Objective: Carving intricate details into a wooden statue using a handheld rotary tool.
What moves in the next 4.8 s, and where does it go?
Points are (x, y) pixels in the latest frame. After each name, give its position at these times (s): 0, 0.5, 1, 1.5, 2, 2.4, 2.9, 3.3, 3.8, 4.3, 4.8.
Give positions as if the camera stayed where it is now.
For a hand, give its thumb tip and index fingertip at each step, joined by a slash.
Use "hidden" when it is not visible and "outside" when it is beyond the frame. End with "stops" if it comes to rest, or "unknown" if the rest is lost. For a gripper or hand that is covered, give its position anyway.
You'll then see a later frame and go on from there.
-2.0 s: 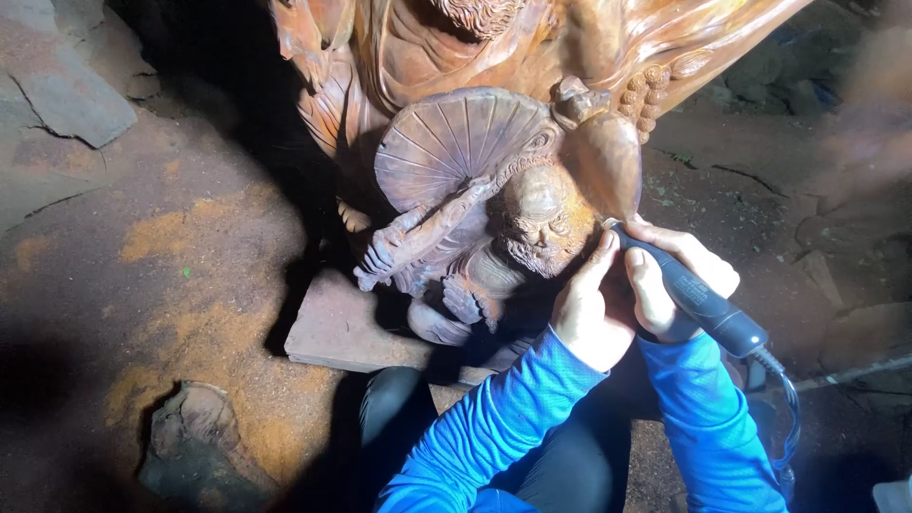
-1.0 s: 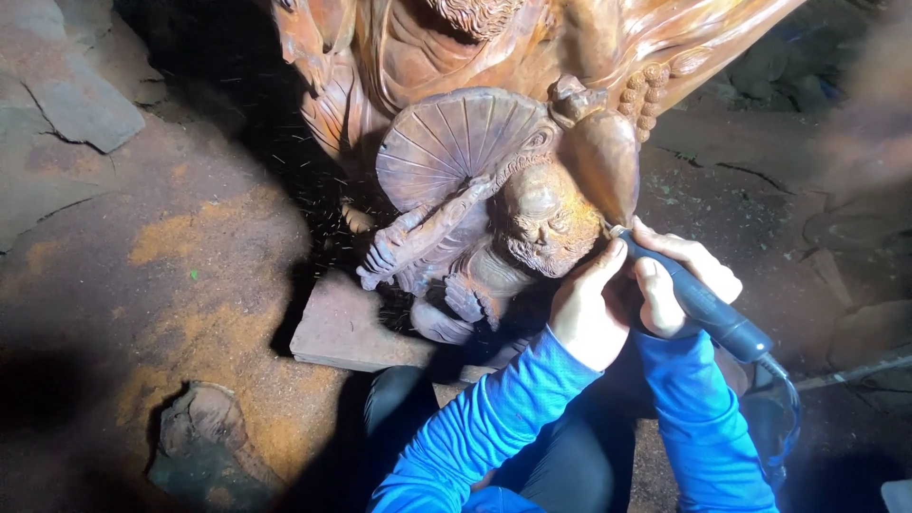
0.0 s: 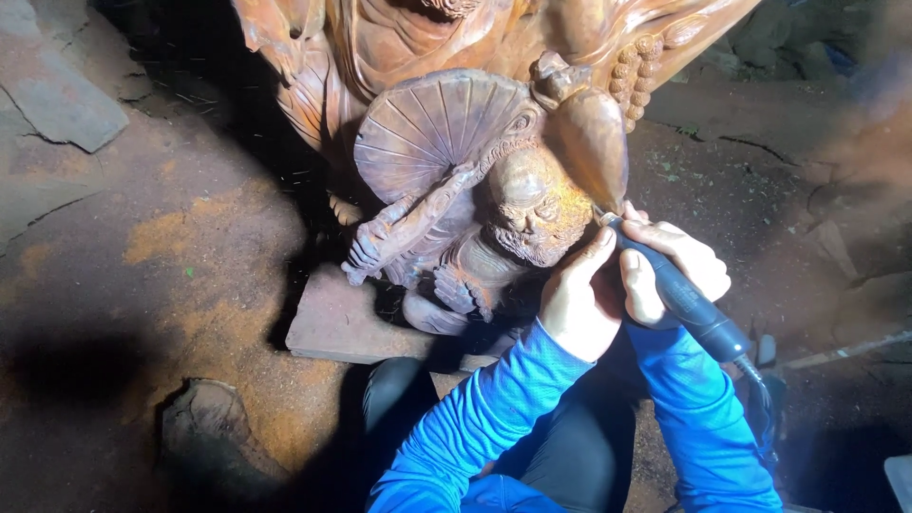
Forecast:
black handheld rotary tool: (681, 295) (681, 284) (660, 289) (653, 296) (650, 289) (652, 287) (651, 311) (652, 272) (635, 273) stops
left hand: (616, 218)/(636, 208) (607, 209)/(625, 207) (598, 205)/(612, 209) (596, 205)/(610, 207) (589, 196)/(606, 202) (586, 196)/(605, 203) (591, 214)/(614, 213) (590, 199)/(609, 208) (576, 197)/(590, 214) (573, 191)/(578, 216) (581, 195)/(598, 208)
right hand: (625, 250)/(625, 224) (624, 242)/(621, 214) (603, 237)/(605, 213) (603, 249)/(609, 214) (594, 237)/(601, 212) (597, 243)/(599, 215) (599, 291)/(606, 236) (610, 244)/(603, 205) (595, 243)/(592, 207) stops

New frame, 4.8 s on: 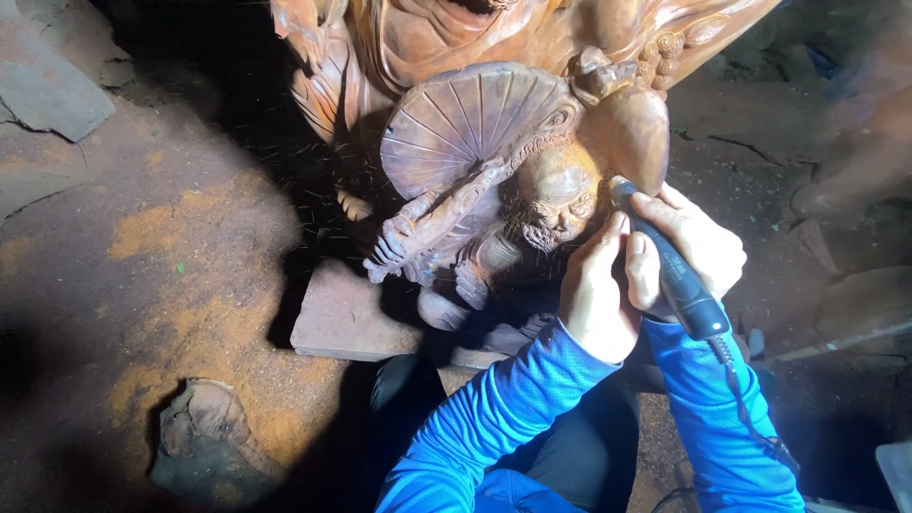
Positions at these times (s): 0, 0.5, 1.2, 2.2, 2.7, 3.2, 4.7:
black handheld rotary tool: (675, 269) (667, 267) (699, 284) (680, 280) (683, 367) (775, 379) (719, 290)
left hand: (623, 191)/(641, 205) (622, 204)/(639, 214) (648, 220)/(660, 232) (643, 215)/(659, 223) (636, 318)/(658, 287) (453, 324)/(467, 311) (611, 261)/(634, 242)
right hand: (634, 246)/(633, 205) (633, 238)/(631, 197) (664, 274)/(659, 224) (640, 265)/(648, 217) (659, 347)/(652, 307) (772, 367)/(779, 333) (633, 257)/(626, 240)

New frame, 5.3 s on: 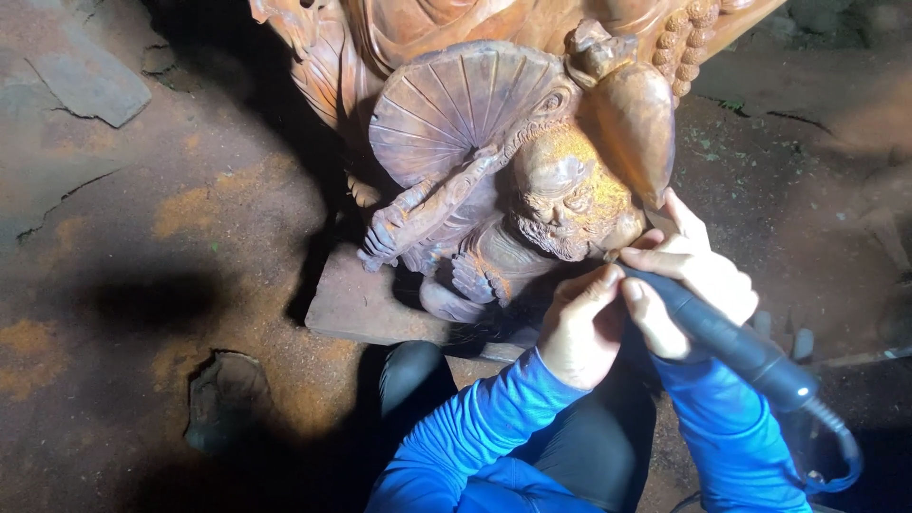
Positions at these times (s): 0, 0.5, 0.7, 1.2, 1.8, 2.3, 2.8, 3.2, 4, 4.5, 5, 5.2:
black handheld rotary tool: (715, 333) (697, 335) (695, 335) (729, 330) (686, 344) (705, 338) (713, 443) (798, 483) (806, 468) (801, 435) (753, 388) (753, 380)
left hand: (616, 270)/(649, 241) (612, 250)/(620, 271) (610, 249)/(616, 275) (627, 253)/(643, 268) (621, 262)/(646, 259) (628, 277)/(661, 257) (656, 374)/(669, 368) (464, 412)/(477, 390) (487, 414)/(483, 411) (310, 273)/(299, 246) (468, 165)/(397, 141) (373, 218)/(340, 148)
right hand: (629, 281)/(627, 254) (617, 278)/(612, 250) (614, 275)/(611, 248) (643, 285)/(636, 251) (609, 281)/(610, 254) (624, 275)/(623, 250) (687, 423)/(703, 385) (790, 459)/(813, 435) (801, 429)/(807, 406) (800, 399)/(808, 379) (747, 349)/(766, 335) (746, 337)/(769, 320)

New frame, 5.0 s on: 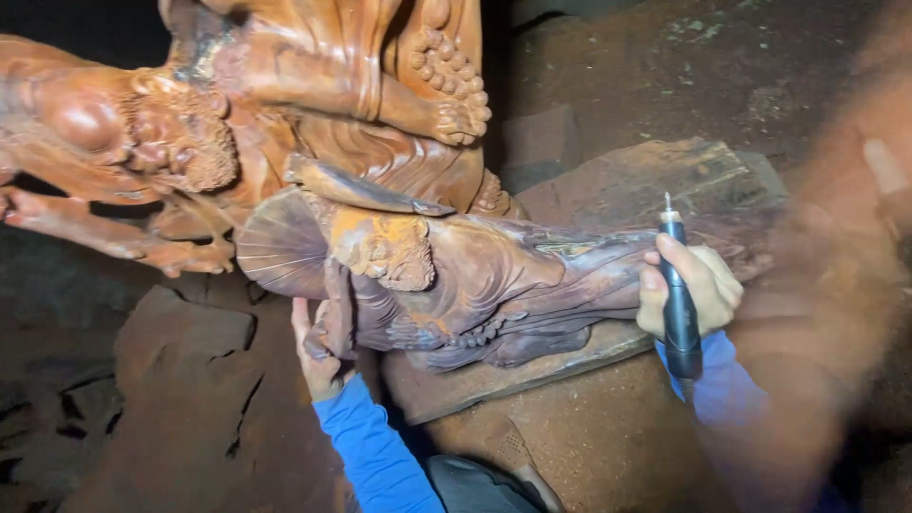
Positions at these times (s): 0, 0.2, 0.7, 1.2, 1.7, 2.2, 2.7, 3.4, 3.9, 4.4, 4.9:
black handheld rotary tool: (678, 299) (667, 292) (629, 216) (588, 173) (619, 189) (522, 358) (462, 374) (399, 393) (401, 376) (401, 364) (392, 358)
small wooden statue of a bearded man with a round hat: (463, 282) (464, 285) (450, 278) (431, 283) (440, 275) stops
left hand: (338, 272)/(306, 282) (329, 338)/(295, 303) (348, 371)/(298, 323) (352, 376)/(291, 351) (335, 394)/(276, 375) (458, 337)/(471, 316) (405, 342)/(427, 335) (396, 363)/(374, 375) (393, 347)/(378, 333) (385, 333)/(372, 328) (370, 333)/(361, 324)
right hand: (645, 266)/(658, 240) (632, 257)/(645, 227) (598, 188)/(603, 166) (556, 155)/(558, 133) (586, 164)/(589, 135) (486, 347)/(487, 302) (471, 395)/(449, 351) (393, 409)/(395, 402) (395, 394)/(386, 379) (404, 389)/(395, 359) (397, 383)/(391, 355)

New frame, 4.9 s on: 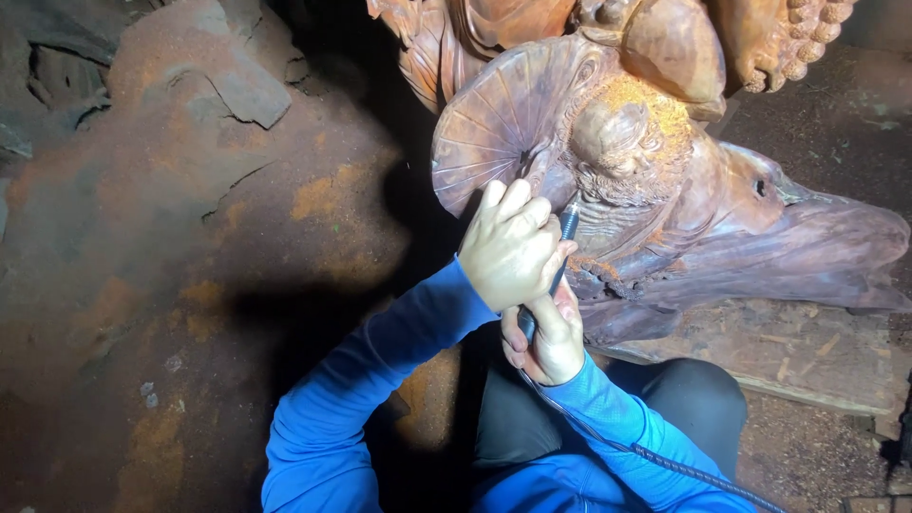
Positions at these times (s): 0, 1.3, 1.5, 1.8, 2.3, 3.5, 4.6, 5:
black handheld rotary tool: (553, 271) (644, 327) (606, 308) (577, 287) (575, 279) (580, 289) (593, 291) (587, 279)
left hand: (576, 240)/(555, 219) (620, 258)/(650, 245) (582, 231)/(613, 219) (575, 200)/(591, 206) (574, 187)/(582, 198) (576, 220)/(603, 223) (581, 204)/(589, 218) (579, 209)/(597, 223)
right hand: (526, 293)/(528, 259) (612, 326)/(635, 272) (565, 287)/(580, 253) (555, 252)/(573, 219) (552, 242)/(569, 209) (551, 267)/(564, 228) (566, 264)/(573, 230) (558, 253)/(569, 217)

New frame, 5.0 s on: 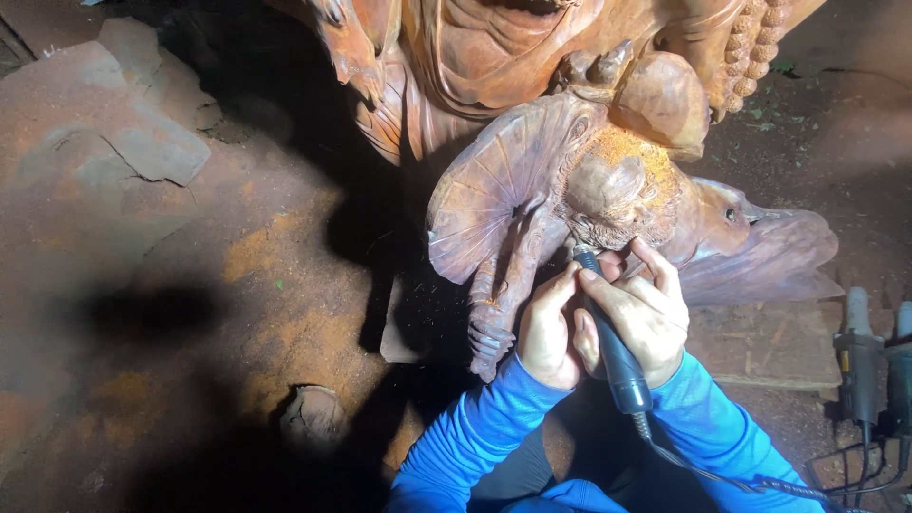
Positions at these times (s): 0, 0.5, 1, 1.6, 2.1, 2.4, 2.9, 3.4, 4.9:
black handheld rotary tool: (614, 339) (611, 343) (619, 346) (610, 340) (619, 342) (658, 371) (653, 354) (724, 385) (635, 321)
left hand: (582, 261)/(605, 275) (588, 252)/(606, 264) (594, 254)/(603, 275) (587, 253)/(601, 266) (588, 255)/(603, 266) (617, 291)/(641, 262) (628, 284)/(644, 286) (697, 321)/(686, 271) (614, 249)/(625, 261)
right hand: (579, 315)/(581, 275) (575, 314)/(579, 279) (582, 316)/(588, 281) (577, 305)/(582, 273) (582, 309)/(589, 278) (610, 330)/(623, 296) (610, 336)/(626, 290) (685, 377)/(666, 318) (602, 295)/(624, 253)

